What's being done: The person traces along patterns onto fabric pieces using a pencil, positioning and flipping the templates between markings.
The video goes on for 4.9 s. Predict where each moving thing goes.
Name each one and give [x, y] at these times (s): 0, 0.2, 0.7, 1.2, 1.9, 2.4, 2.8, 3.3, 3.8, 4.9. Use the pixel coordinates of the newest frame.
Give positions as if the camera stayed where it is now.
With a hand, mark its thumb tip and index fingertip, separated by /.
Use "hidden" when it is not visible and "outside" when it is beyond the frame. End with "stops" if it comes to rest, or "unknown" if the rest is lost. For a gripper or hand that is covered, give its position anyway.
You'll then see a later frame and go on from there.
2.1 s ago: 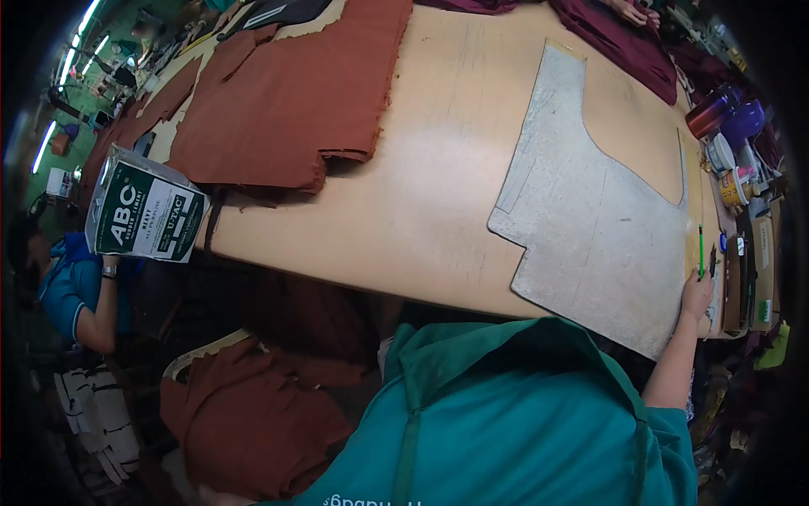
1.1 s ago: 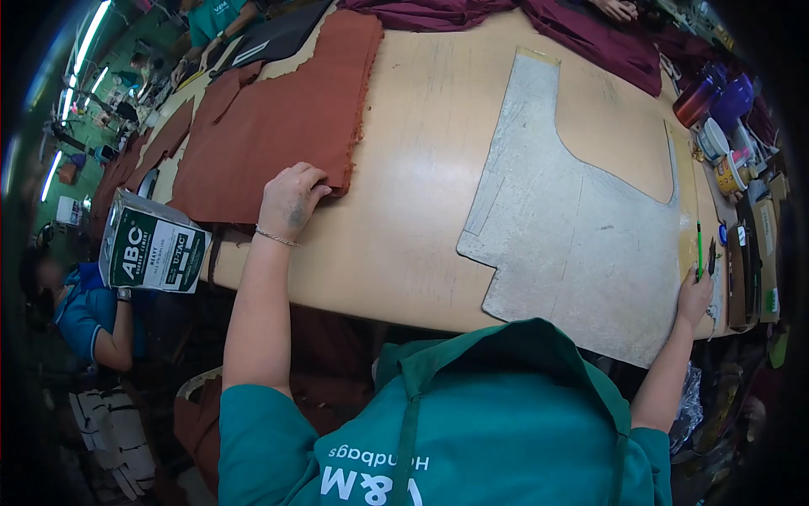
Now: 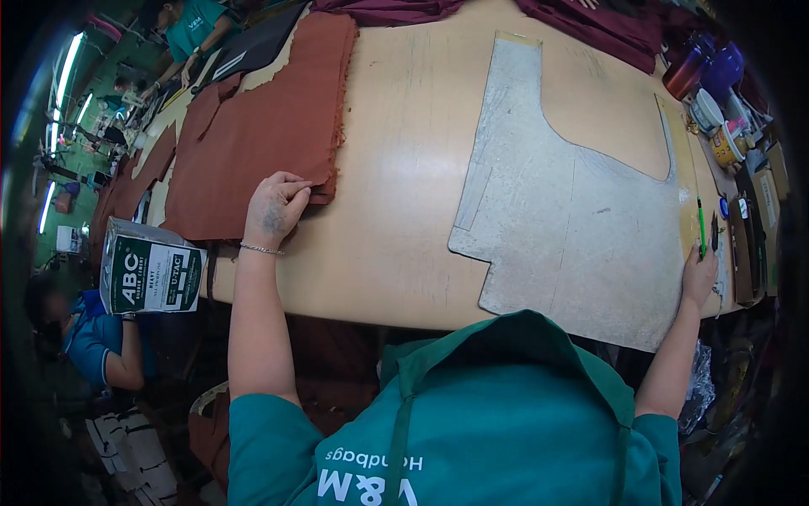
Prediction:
green pencil: [702, 228] [701, 227] [700, 218] [286, 119] [260, 84] [257, 85] [243, 106] [261, 81] [282, 77] [765, 284]
rust fabric bag panel: [263, 142] [263, 141] [258, 137] [252, 140] [245, 144] [243, 148] [242, 156] [246, 144] [272, 152] [616, 163]
left hand: [304, 190]/[308, 184] [305, 190]/[306, 183] [257, 166]/[252, 168] [274, 172]/[271, 166] [264, 211]/[231, 202] [237, 212]/[210, 222] [261, 200]/[244, 199] [249, 169]/[230, 157] [202, 184]/[190, 187] [181, 209]/[169, 212]
right hand: [698, 246]/[706, 247] [698, 246]/[705, 247] [697, 238]/[707, 236] [292, 147]/[320, 159] [254, 121]/[262, 129] [261, 130]/[269, 123] [266, 132]/[276, 124] [258, 111]/[266, 120] [271, 106]/[275, 110] [751, 290]/[748, 280]

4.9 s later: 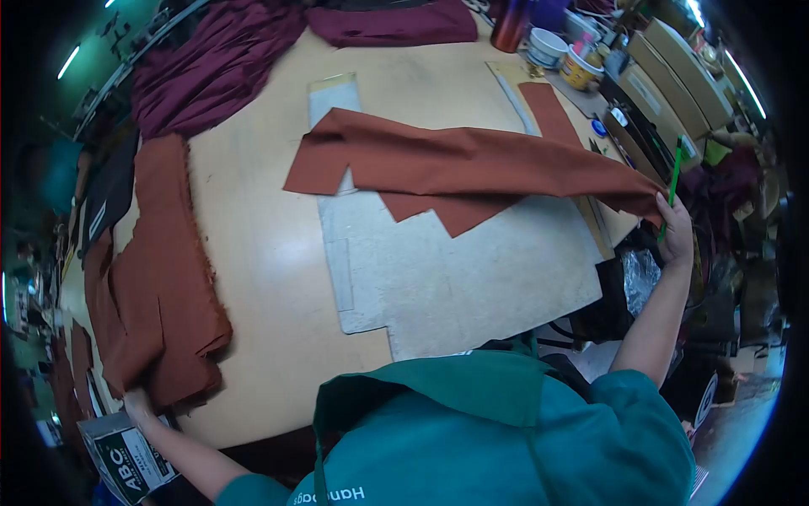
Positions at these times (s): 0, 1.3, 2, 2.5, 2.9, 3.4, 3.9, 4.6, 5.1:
green pencil: [674, 181] hidden [581, 148] [539, 208] [537, 208] [541, 206] [539, 205] [542, 193] [471, 84]
rust fabric bag panel: [461, 164] [419, 190] [418, 247] [413, 256] [420, 245] [402, 241] [396, 230] [408, 259] [391, 254]
left hand: [124, 387]/[116, 393] [206, 169]/[198, 174] [300, 397]/[288, 383] [294, 139]/[260, 158] [278, 129]/[275, 110] [228, 141]/[224, 160] [253, 113]/[231, 101] [258, 302]/[227, 284] unknown
right hand: [660, 195]/[653, 187] [560, 71]/[545, 60] [563, 187]/[555, 176] [548, 236]/[551, 224] [545, 232]/[552, 219] [546, 232]/[553, 220] [545, 231]/[553, 219] [551, 219]/[549, 205] [470, 112]/[484, 110]

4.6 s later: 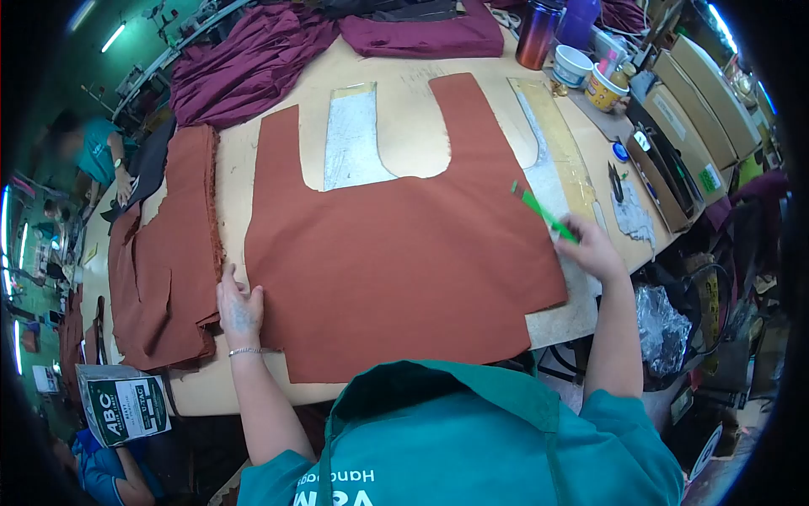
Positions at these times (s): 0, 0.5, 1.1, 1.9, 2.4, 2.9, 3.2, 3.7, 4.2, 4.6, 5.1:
green pencil: [546, 214] [488, 100] [597, 185] [649, 188] [739, 151] [748, 194] [757, 243] [762, 291] [764, 318] [765, 347] hidden
gray bag pattern template: [562, 190] [562, 190] [566, 225] [591, 235] [611, 159] [631, 118] [643, 122] [637, 149] [652, 187] [670, 208] [668, 209]
rust fabric bag panel: [398, 266] [396, 261] [399, 251] [415, 250] [410, 243] [416, 251] [436, 231] [433, 230] [412, 246] [405, 247] [396, 248]
right hand: [552, 242]/[553, 228] [484, 127]/[500, 127] [598, 206]/[604, 205] [628, 213]/[624, 195] [710, 158]/[710, 140] [718, 172]/[729, 161] [734, 218]/[744, 207] [741, 271]/[750, 261] [753, 296]/[762, 286] [757, 321]/[769, 309] [753, 333]/[762, 321]

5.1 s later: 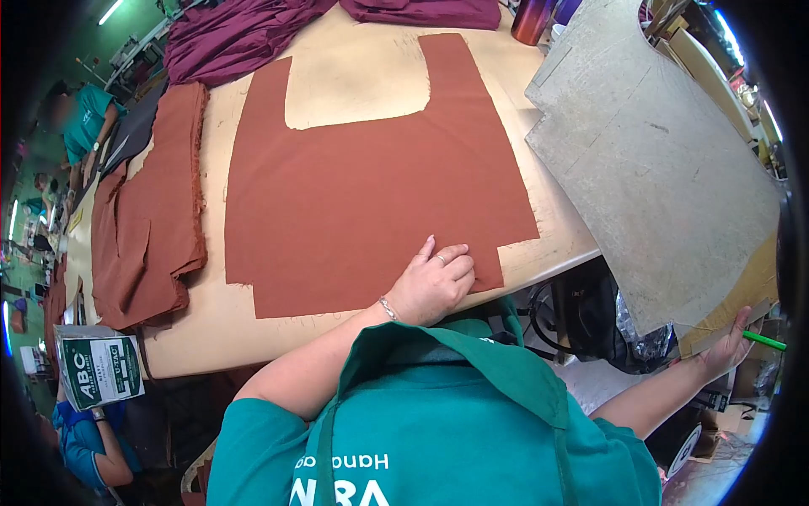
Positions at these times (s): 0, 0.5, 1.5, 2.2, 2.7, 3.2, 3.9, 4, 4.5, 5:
green pencil: [765, 340] [761, 344] hidden [514, 139] [501, 134] [500, 133] [527, 167] [526, 170] [525, 144] [537, 160]
gray bag pattern template: [657, 177] [655, 192] [614, 152] [366, 207] [364, 201] [364, 203] [354, 201] [360, 199] [373, 203] [365, 204]
rust fabric bag panel: [377, 202] [380, 208] [355, 123] stops
left hand: [464, 287]/[468, 272] [470, 291]/[466, 282] [332, 165]/[353, 156] [236, 198]/[221, 183] [255, 203]/[229, 182] [257, 208]/[224, 188] [244, 285]/[231, 260] [239, 283]/[228, 258] [251, 273]/[235, 253] [243, 279]/[232, 259]
right hand: [746, 312]/[754, 303] [746, 316]/[754, 306] [764, 317]/[769, 304] [509, 162]/[522, 151] [498, 153]/[513, 138] [498, 148]/[511, 135] [519, 207]/[527, 191] [516, 208]/[529, 194] [510, 182]/[531, 173] [521, 197]/[539, 189]

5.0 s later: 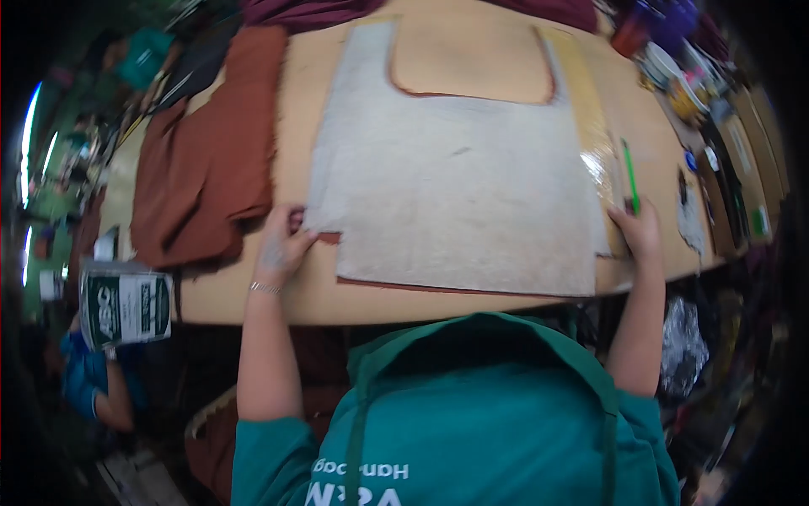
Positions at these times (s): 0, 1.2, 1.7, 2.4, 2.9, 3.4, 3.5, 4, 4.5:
green pencil: [631, 177] [627, 159] [625, 159] [624, 162] [627, 163] [620, 161] [622, 162] [624, 162] [658, 243]
gray bag pattern template: [465, 180] [464, 176] [446, 181] [469, 177] [479, 175] [471, 178] [464, 179] [452, 175] [452, 175]
left hand: [312, 234]/[303, 211] [329, 156]/[311, 152] [326, 165]/[316, 152] [337, 165]/[312, 140] [337, 176]/[320, 147] [326, 173]/[320, 155] [335, 170]/[327, 144] [327, 173]/[311, 143] [494, 293]/[508, 279]
right hand: [609, 209]/[626, 205] [609, 188]/[624, 187] [610, 190]/[624, 187] [610, 187]/[626, 186] [614, 186]/[625, 182] [608, 188]/[628, 176] [610, 188]/[627, 179] [609, 192]/[624, 190] [639, 266]/[644, 262]

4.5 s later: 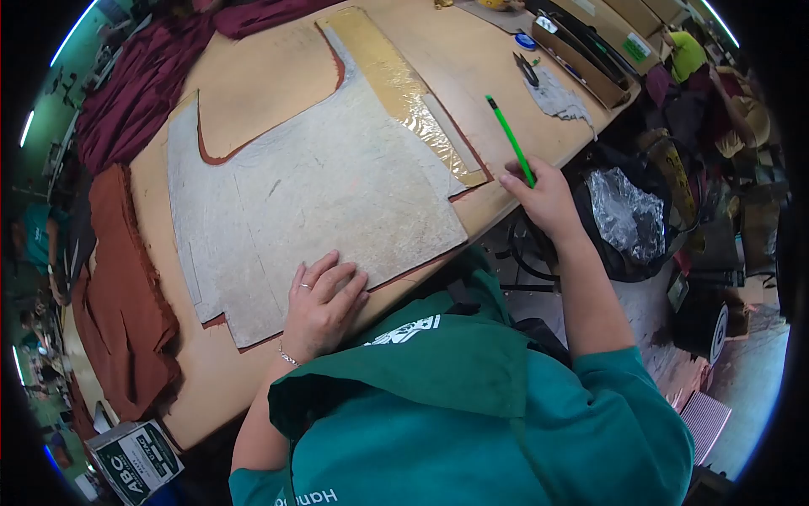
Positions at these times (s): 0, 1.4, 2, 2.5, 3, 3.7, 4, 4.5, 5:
green pencil: [512, 142] [449, 101] [455, 96] [388, 102] [213, 266] [209, 280] [196, 292] [202, 290] [214, 270]
gray bag pattern template: [310, 202] [311, 196] [333, 178] [337, 189] [312, 162] stops
left hand: [362, 298]/[363, 279] [193, 274]/[182, 267] [198, 278]/[183, 270] [195, 290]/[183, 278] [192, 304]/[165, 269] [199, 314]/[170, 274] stops
right hand: [503, 177]/[512, 169] [450, 143]/[465, 133] [456, 134]/[466, 126] [382, 93]/[370, 116] [203, 302]/[209, 293] [207, 308]/[207, 303] [193, 321]/[193, 317] [199, 317]/[199, 313] [213, 303]/[213, 299]

